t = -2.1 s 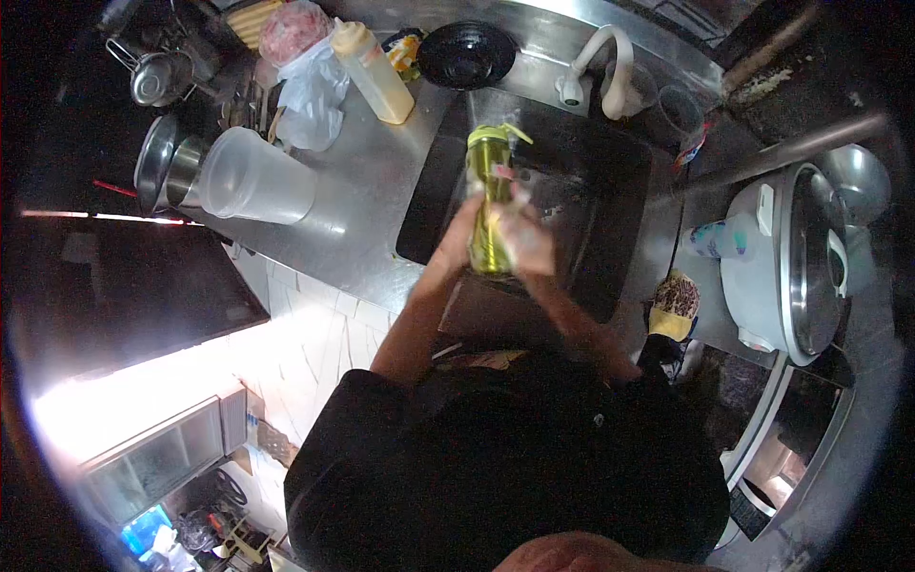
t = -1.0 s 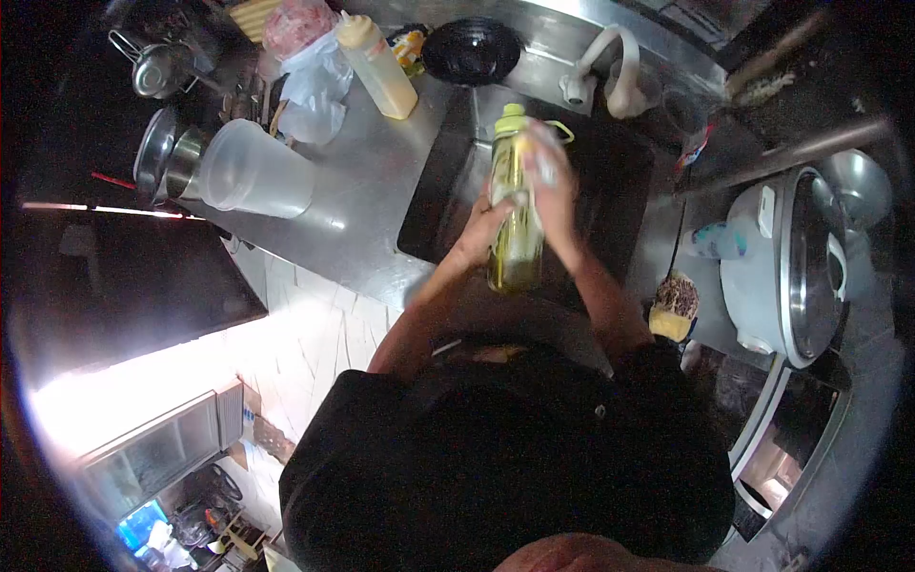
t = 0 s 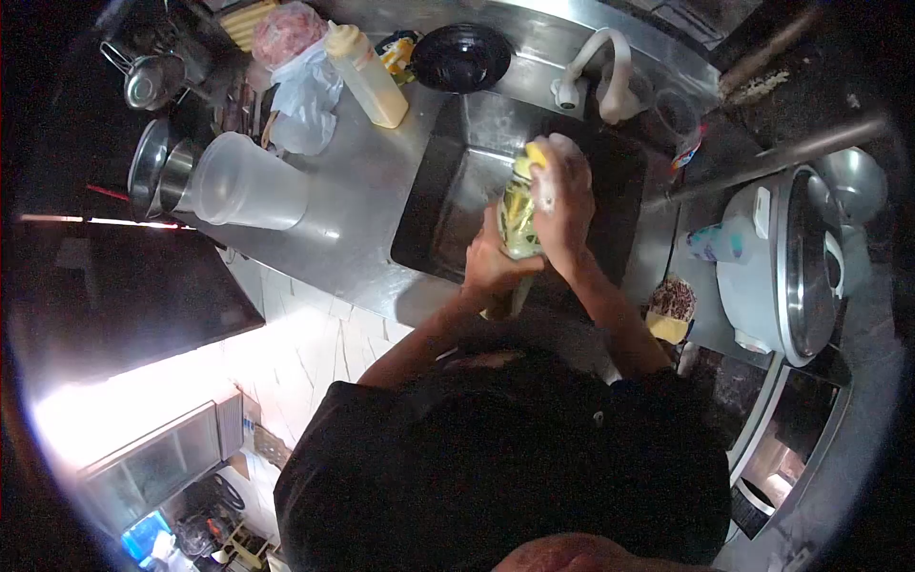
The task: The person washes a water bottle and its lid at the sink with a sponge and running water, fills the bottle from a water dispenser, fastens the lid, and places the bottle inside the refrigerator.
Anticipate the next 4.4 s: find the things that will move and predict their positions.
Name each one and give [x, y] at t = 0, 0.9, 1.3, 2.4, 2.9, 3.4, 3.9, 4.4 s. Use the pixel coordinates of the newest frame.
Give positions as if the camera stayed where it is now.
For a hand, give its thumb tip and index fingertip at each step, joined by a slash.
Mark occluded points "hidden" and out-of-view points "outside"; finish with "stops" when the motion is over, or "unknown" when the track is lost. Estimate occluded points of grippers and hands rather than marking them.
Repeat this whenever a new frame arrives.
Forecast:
green metal water bottle: [520, 222] [500, 212] [502, 168] [517, 218] [542, 199] [546, 225] [556, 244] [541, 180]
lime green bottle lid with loop: [555, 148] [497, 121] [463, 90] [497, 168] [519, 150] [534, 159] [560, 184] [515, 128]
yellow sponge: [540, 157] [510, 199] [531, 232] [611, 85] stops
left hand: [544, 259]/[504, 202] [495, 180]/[490, 161] [505, 151]/[468, 125] [512, 184]/[526, 194] [539, 178]/[545, 181] [552, 191]/[536, 165] [574, 165]/[570, 167] [542, 160]/[533, 155]
right hand: [537, 167]/[545, 140] [517, 176]/[540, 143] [552, 217]/[545, 201] [579, 92]/[567, 90] [532, 157]/[557, 145] [558, 171]/[544, 173] [568, 206]/[562, 208] [559, 176]/[557, 172]

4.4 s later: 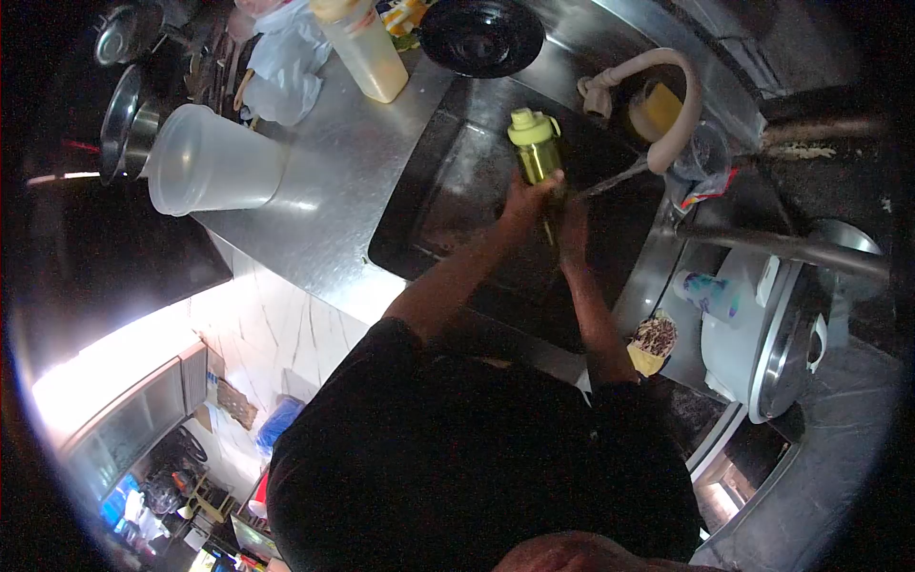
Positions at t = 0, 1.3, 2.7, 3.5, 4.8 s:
green metal water bottle: [549, 193] [565, 255] [586, 299] [568, 221] [542, 246]
lime green bottle lid with loop: [530, 127] [560, 192] [559, 220] [498, 206] [357, 148]
left hand: [556, 175]/[545, 162] [563, 201]/[559, 182] [561, 228]/[568, 212] [495, 201]/[494, 185] [361, 153]/[336, 144]
right hand: [570, 193]/[567, 184] [546, 274]/[581, 243] [570, 325]/[605, 275] [543, 254]/[572, 224] [555, 248]/[548, 239]

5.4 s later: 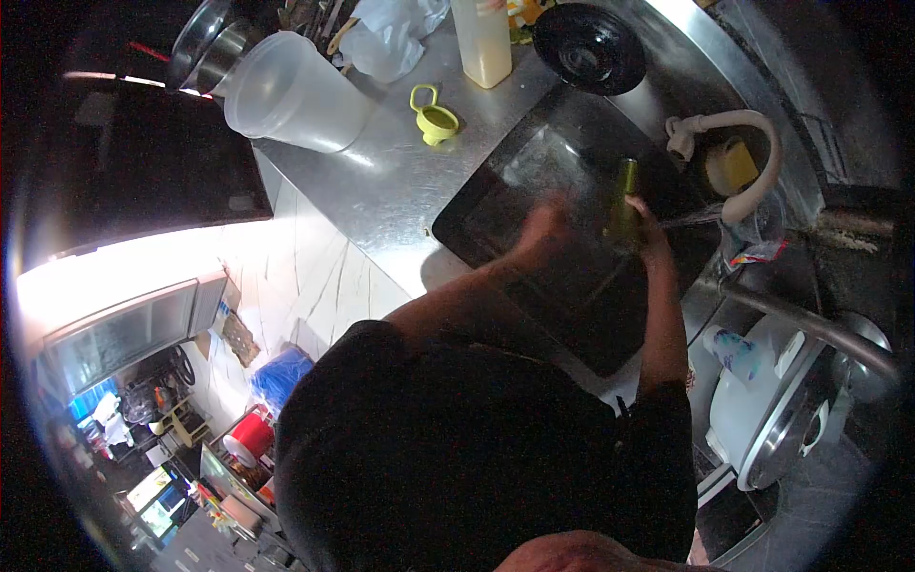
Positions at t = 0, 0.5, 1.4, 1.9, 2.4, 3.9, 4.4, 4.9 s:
green metal water bottle: [625, 207] [627, 283] [630, 246] [626, 231] [624, 226] [641, 267] [619, 316] [616, 297]
lime green bottle lid with loop: [436, 124] [436, 124] [436, 124] [436, 124] [436, 124] [543, 164] [617, 226] [546, 205]
left hand: [560, 208]/[563, 190] [623, 206]/[635, 224] [632, 271]/[621, 224] [629, 254]/[627, 207] [638, 218]/[625, 194] [547, 186]/[537, 142] [613, 243]/[620, 209] [546, 208]/[557, 184]
right hand: [631, 201]/[620, 202] [641, 311]/[631, 287] [608, 276]/[636, 252] [689, 228]/[683, 220] [641, 249]/[649, 232] [655, 246]/[685, 204] [623, 256]/[618, 249] [614, 236]/[574, 250]

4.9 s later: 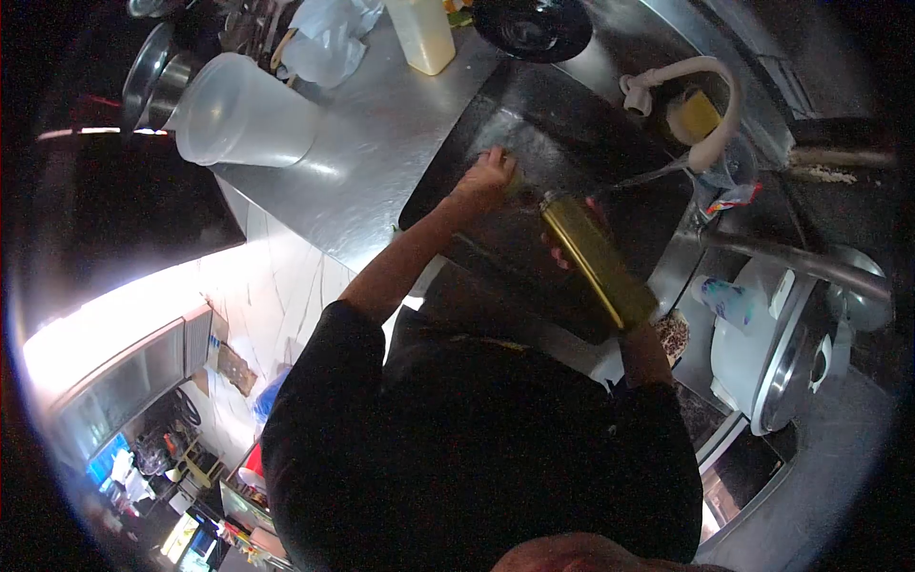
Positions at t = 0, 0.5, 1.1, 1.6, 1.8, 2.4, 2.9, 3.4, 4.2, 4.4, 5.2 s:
green metal water bottle: [595, 262] [579, 278] [584, 263] [530, 190] [522, 200] [471, 182] [464, 206] [540, 223] [569, 281] [542, 332] [91, 324]
lime green bottle lid with loop: [510, 182] [491, 161] [462, 143] [508, 239] [513, 249] [471, 239] [460, 258] [520, 265] [410, 272] [268, 397] [162, 363]
left hand: [510, 184]/[517, 159] [490, 177]/[495, 143] [434, 135]/[467, 118] [525, 227]/[522, 181] [526, 234]/[524, 194] [486, 220]/[478, 189] [472, 238]/[471, 209] [535, 267]/[530, 229] [421, 348]/[373, 273] [277, 438]/[237, 408] [145, 389]/[149, 377]
right hand: [583, 201]/[544, 222] [570, 203]/[535, 227] [577, 217]/[575, 199] [515, 218]/[539, 148] [549, 230]/[558, 176] [635, 96]/[630, 97] [635, 108]/[630, 94] [596, 257]/[582, 234] [583, 301]/[641, 274] [555, 361]/[581, 318] [102, 329]/[107, 326]

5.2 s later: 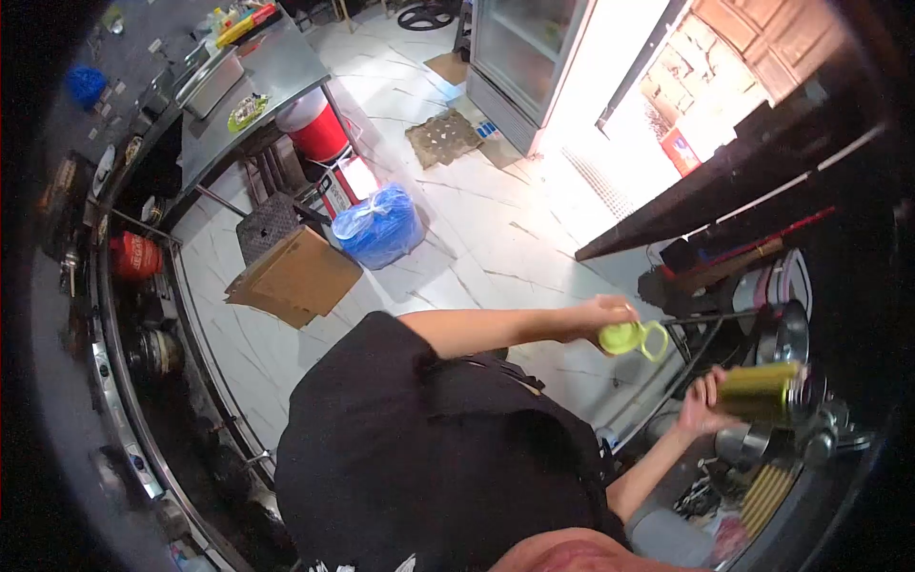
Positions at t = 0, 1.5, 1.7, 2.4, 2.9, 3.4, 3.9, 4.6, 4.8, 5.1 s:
green metal water bottle: [765, 393] outside outside outside [453, 9] [460, 12] stops
lime green bottle lid with loop: [620, 336] [426, 5] outside outside [440, 9] [447, 12] stops
left hand: [635, 313]/[635, 320] [432, 1]/[428, 9] outside outside [456, 11]/[455, 6] [464, 14]/[462, 9] stops
right hand: [744, 416]/[737, 367] outside outside outside outside stops

